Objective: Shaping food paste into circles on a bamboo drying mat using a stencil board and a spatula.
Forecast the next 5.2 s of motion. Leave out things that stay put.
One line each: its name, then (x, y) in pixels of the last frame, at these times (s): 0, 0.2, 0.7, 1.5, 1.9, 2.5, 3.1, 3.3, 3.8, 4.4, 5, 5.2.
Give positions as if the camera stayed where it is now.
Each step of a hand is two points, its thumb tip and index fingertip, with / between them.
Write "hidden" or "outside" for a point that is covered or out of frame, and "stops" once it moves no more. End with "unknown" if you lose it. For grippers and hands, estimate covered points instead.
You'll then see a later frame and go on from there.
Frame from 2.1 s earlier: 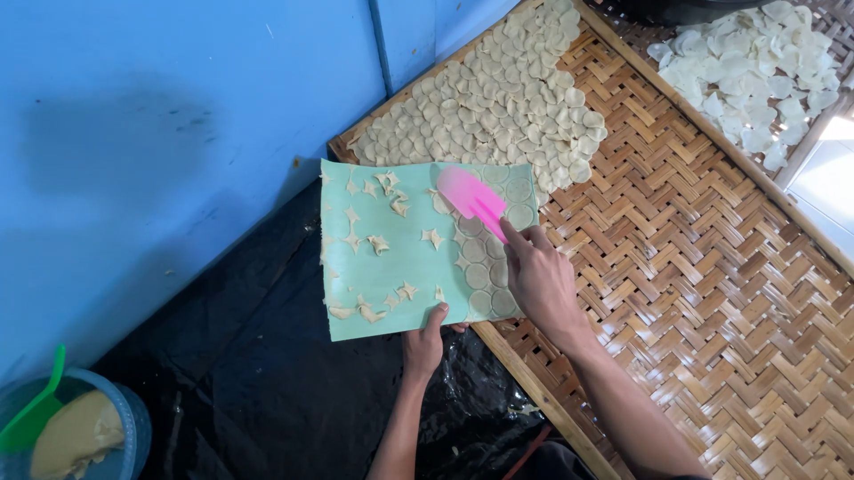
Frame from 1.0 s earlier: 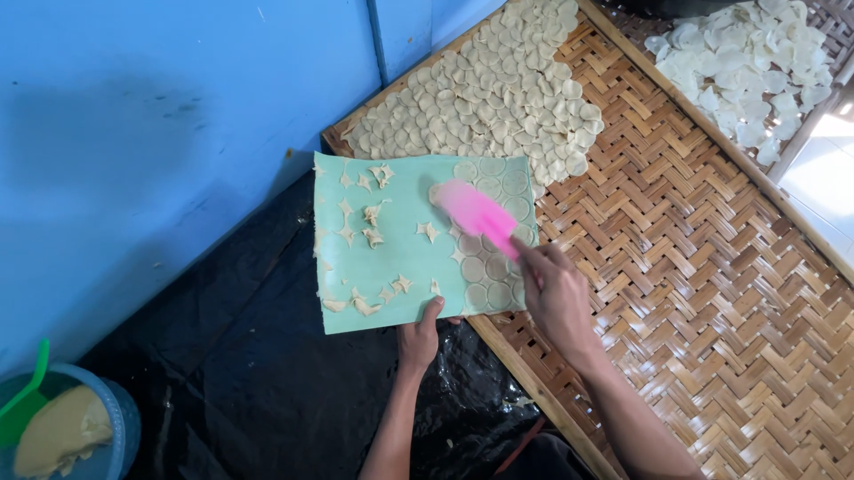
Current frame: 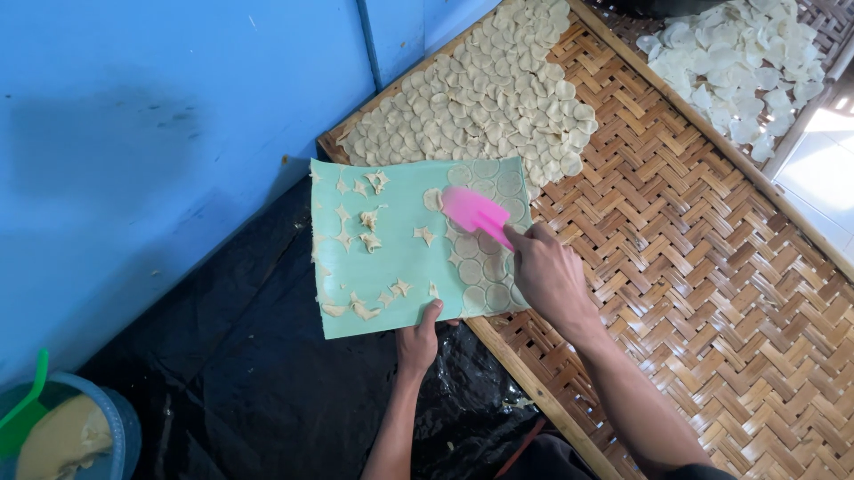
pink spatula: (479, 215) (482, 213) (474, 213) (585, 97) (582, 78) (555, 122) (512, 184) (506, 182) (502, 182) (501, 172) (586, 67) (585, 64)
round paste disc: (432, 199) (432, 199) (434, 197) (560, 67) (554, 54) hidden hidden hidden hidden hidden hidden hidden
round paste disc: (459, 175) (459, 175) (459, 175) (459, 175) (459, 175) (459, 175) (459, 175) (459, 175) (458, 173) (462, 148) (558, 56) (555, 58)
right hand: (523, 248)/(506, 227) (523, 247)/(507, 227) (519, 242)/(504, 224) (600, 137)/(601, 120) (595, 106)/(600, 95) (586, 168)/(583, 148) (540, 216)/(537, 198) (538, 215)/(532, 199) (542, 215)/(532, 195) (541, 209)/(530, 193) (599, 103)/(602, 92) (597, 96)/(601, 86)

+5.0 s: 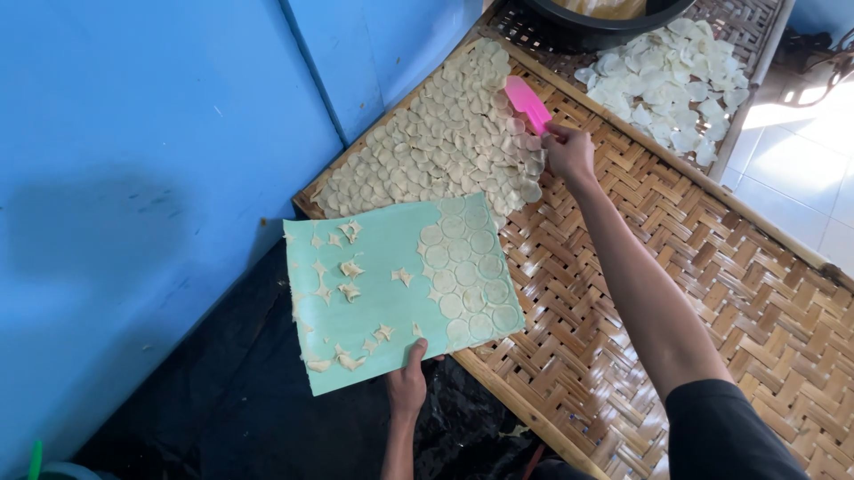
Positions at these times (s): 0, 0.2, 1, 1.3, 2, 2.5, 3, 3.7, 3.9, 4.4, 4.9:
pink spatula: (530, 105) (529, 103) (475, 234) (480, 241) (470, 245) (470, 235) (548, 118) (535, 110) (553, 96) (504, 217) (500, 211)
round paste disc: (431, 235) (431, 235) (431, 235) (431, 235) (428, 238) (431, 221) (520, 98) (511, 103) stops
right hand: (547, 135)/(549, 125) (545, 130)/(547, 120) (522, 262)/(508, 242) (520, 270)/(512, 252) (512, 272)/(498, 252) (510, 265)/(499, 250) (565, 154)/(567, 136) (567, 143)/(555, 121) (577, 142)/(570, 119) (537, 246)/(535, 230) (526, 240)/(527, 223)

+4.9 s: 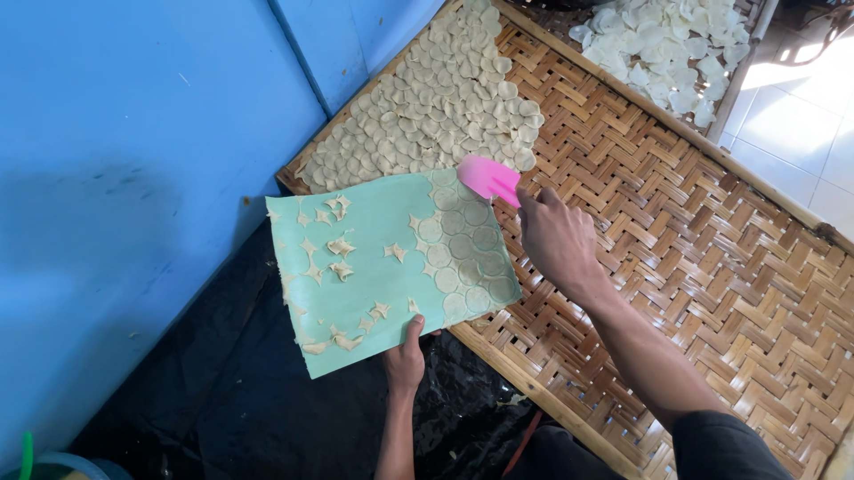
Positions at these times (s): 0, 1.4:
pink spatula: (492, 180) (466, 157)
right hand: (519, 209)/(520, 191) (480, 217)/(505, 193)

